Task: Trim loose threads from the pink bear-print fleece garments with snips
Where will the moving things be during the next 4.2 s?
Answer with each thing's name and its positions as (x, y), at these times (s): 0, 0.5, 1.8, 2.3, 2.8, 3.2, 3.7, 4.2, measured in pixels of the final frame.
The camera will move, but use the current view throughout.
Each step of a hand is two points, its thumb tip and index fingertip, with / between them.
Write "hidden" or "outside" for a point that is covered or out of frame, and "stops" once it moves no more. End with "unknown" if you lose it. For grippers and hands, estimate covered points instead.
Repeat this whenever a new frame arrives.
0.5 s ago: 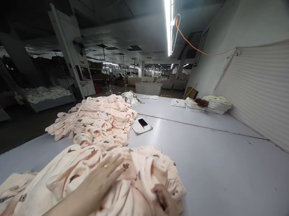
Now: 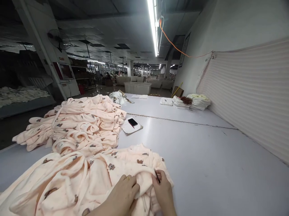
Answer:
black thread snips: (157, 176) (153, 183) hidden (157, 162) (155, 179) (151, 192) (151, 194) (152, 190)
pink bear-print fleece garment: (126, 177) (126, 179) (122, 181) (125, 179) (122, 182) (122, 182) (120, 182) (120, 179)
left hand: (132, 201)/(137, 198) (133, 206)/(142, 193) (139, 177)/(137, 168) (138, 214)/(138, 201) (141, 191)/(144, 183) (136, 191)/(143, 188) (133, 191)/(139, 193) (132, 189)/(137, 190)
right hand: (154, 175)/(156, 174) (149, 180)/(150, 179) unknown

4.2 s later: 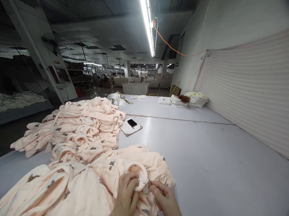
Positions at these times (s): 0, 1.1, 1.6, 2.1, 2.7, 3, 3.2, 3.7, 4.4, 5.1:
black thread snips: (154, 187) (153, 185) (165, 198) (169, 178) (165, 171) (167, 177) (163, 186) (162, 190) (157, 188) (150, 190)
pink bear-print fleece garment: (122, 179) (121, 181) (122, 187) (126, 178) (127, 174) (125, 175) (123, 177) (123, 180) (123, 179) (120, 180)
left hand: (134, 188)/(139, 188) (138, 181)/(140, 183) (122, 202)/(124, 198) (159, 204)/(164, 201) (153, 183)/(156, 178) (154, 182)/(155, 182) (152, 184)/(156, 180) (153, 185)/(155, 183) (154, 192)/(154, 192) (139, 191)/(140, 183)
right hand: (151, 186)/(148, 185) (149, 185)/(147, 181) (159, 192)/(158, 189) (162, 175)/(160, 174) (166, 170)/(165, 171) (165, 176)/(164, 176) (161, 186)/(157, 177) (160, 187)/(155, 182) (154, 186)/(153, 181) (149, 192)/(146, 182)

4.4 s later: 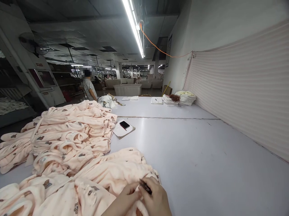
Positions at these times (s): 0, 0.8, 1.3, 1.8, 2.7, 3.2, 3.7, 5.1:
black thread snips: (146, 187) (139, 190) (152, 188) (146, 201) (162, 176) (152, 199) (144, 207) (139, 202)
pink bear-print fleece garment: (111, 183) (108, 184) (111, 184) (112, 186) (115, 187) (111, 184) (107, 189) (103, 192)
left hand: (142, 192)/(143, 192) (128, 192)/(129, 185) (127, 182)/(132, 183) (131, 184)/(127, 183) (114, 189)/(116, 173) (141, 193)/(141, 183) (127, 196)/(129, 185) (125, 204)/(127, 194)
right hand: (143, 186)/(142, 181) (138, 193)/(135, 183) (145, 187)/(145, 186) (139, 200)/(140, 196) (158, 175)/(160, 175) (146, 194)/(145, 194) (139, 209)/(137, 200) (136, 203)/(132, 195)

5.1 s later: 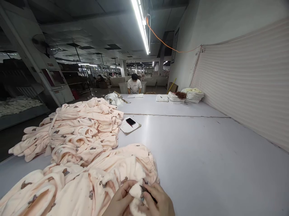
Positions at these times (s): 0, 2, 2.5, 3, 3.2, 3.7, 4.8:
black thread snips: (148, 193) (156, 192) (152, 202) (149, 212) outside outside (161, 174)
pink bear-print fleece garment: (115, 182) (116, 181) (115, 185) (115, 189) (110, 195) outside (114, 195)
right hand: (146, 194)/(141, 187) (149, 186)/(147, 185) unknown

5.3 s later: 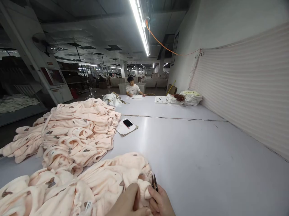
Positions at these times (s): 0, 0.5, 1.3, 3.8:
black thread snips: (154, 183) (146, 195) (142, 192) (138, 202)
pink bear-print fleece garment: (111, 187) (108, 192) (105, 195) (109, 191)
right hand: (149, 185)/(147, 191) (144, 196)/(143, 195) (140, 194)/(137, 192) (132, 200)/(132, 197)

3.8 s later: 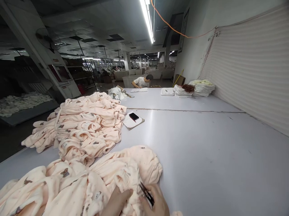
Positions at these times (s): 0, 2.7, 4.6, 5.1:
black thread snips: (147, 194) (151, 168) (148, 177) (146, 181)
pink bear-print fleece garment: (118, 183) (119, 174) stops
left hand: (135, 190)/(134, 181) (133, 172)/(137, 169) (130, 174)/(130, 171) (134, 165)/(137, 167)
right hand: (142, 193)/(142, 190) (146, 169)/(145, 163) (145, 172)/(144, 168) unknown

